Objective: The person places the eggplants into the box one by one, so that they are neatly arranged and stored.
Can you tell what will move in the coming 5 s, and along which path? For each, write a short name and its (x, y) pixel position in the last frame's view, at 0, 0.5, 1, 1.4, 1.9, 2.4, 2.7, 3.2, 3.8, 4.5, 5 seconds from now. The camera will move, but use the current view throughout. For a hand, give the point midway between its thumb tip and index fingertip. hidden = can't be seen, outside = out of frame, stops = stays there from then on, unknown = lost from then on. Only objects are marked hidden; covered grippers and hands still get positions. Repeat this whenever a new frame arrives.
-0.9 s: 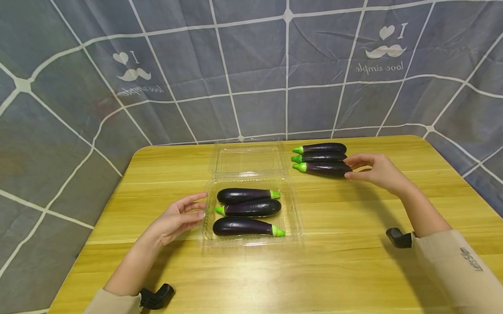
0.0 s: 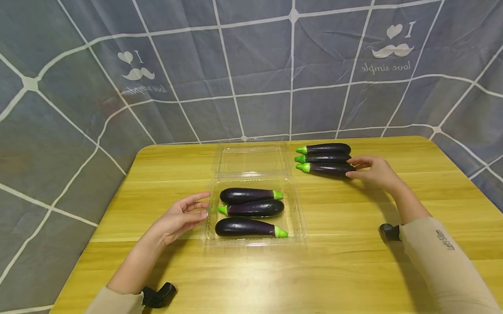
dark purple eggplant with green stem: (328, 169) (328, 169) (328, 171) (329, 172) (329, 171) (330, 166) (330, 164) (313, 165) (279, 175) (261, 184) (259, 185)
right hand: (344, 168) (343, 170) (343, 172) (344, 173) (345, 173) (348, 167) (349, 166) (331, 167) (298, 175) (279, 182) (275, 184)

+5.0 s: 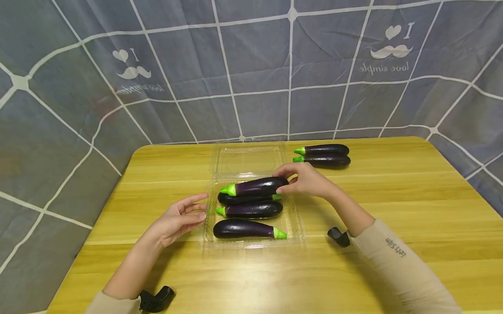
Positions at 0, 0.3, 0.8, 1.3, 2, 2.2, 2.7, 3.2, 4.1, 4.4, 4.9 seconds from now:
right hand: (273, 185) (272, 185) (271, 187) (272, 187) (283, 180) (288, 180) (299, 179) (312, 177) (340, 165) (343, 160) (339, 156)

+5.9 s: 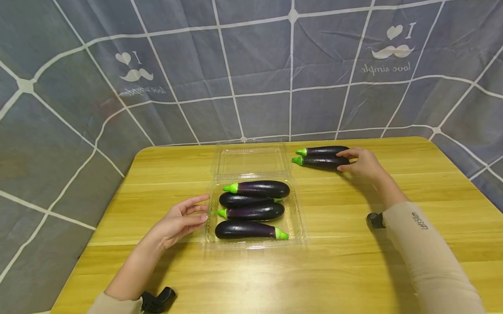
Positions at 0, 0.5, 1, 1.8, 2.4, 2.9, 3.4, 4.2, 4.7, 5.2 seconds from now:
dark purple eggplant with green stem: (321, 162) (321, 164) (321, 164) (325, 166) (327, 166) (325, 169) (320, 171) (297, 185) (279, 202) (262, 220)
right hand: (336, 162) (335, 164) (335, 165) (339, 166) (342, 167) (342, 169) (339, 172) (317, 187) (301, 202) (282, 218)

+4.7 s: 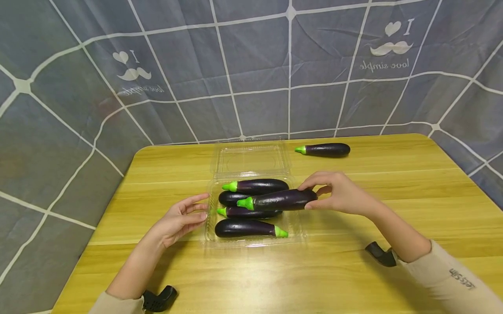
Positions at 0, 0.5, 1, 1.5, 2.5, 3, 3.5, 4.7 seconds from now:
dark purple eggplant with green stem: (278, 201) (261, 218) (259, 226) stops
right hand: (299, 200) (281, 216) (277, 224) (277, 227) (280, 221) (295, 202) (313, 184) (338, 157)

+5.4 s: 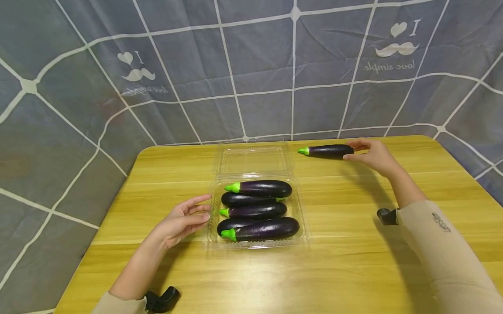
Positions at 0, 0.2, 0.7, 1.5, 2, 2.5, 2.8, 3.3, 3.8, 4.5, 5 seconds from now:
dark purple eggplant with green stem: (327, 152) (327, 152) (327, 152) (326, 151) (326, 152) (325, 152) (325, 153) (325, 154) (323, 155) (329, 159) (328, 164)
right hand: (342, 150) (342, 149) (341, 146) (337, 149) (338, 151) (337, 151) (337, 153) (337, 154) (335, 156) (342, 160) (343, 165)

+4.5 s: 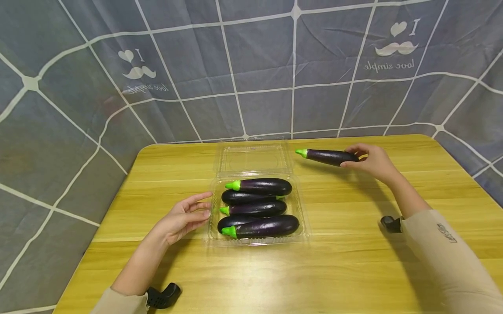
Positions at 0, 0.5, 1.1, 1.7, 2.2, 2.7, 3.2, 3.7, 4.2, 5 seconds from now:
dark purple eggplant with green stem: (329, 157) (328, 162) (311, 172) (295, 183) (274, 196) (262, 202) (255, 206) stops
right hand: (342, 158) (342, 163) (328, 173) (312, 184) (293, 194) (278, 200) (269, 204) (266, 202) (267, 201) (278, 191)

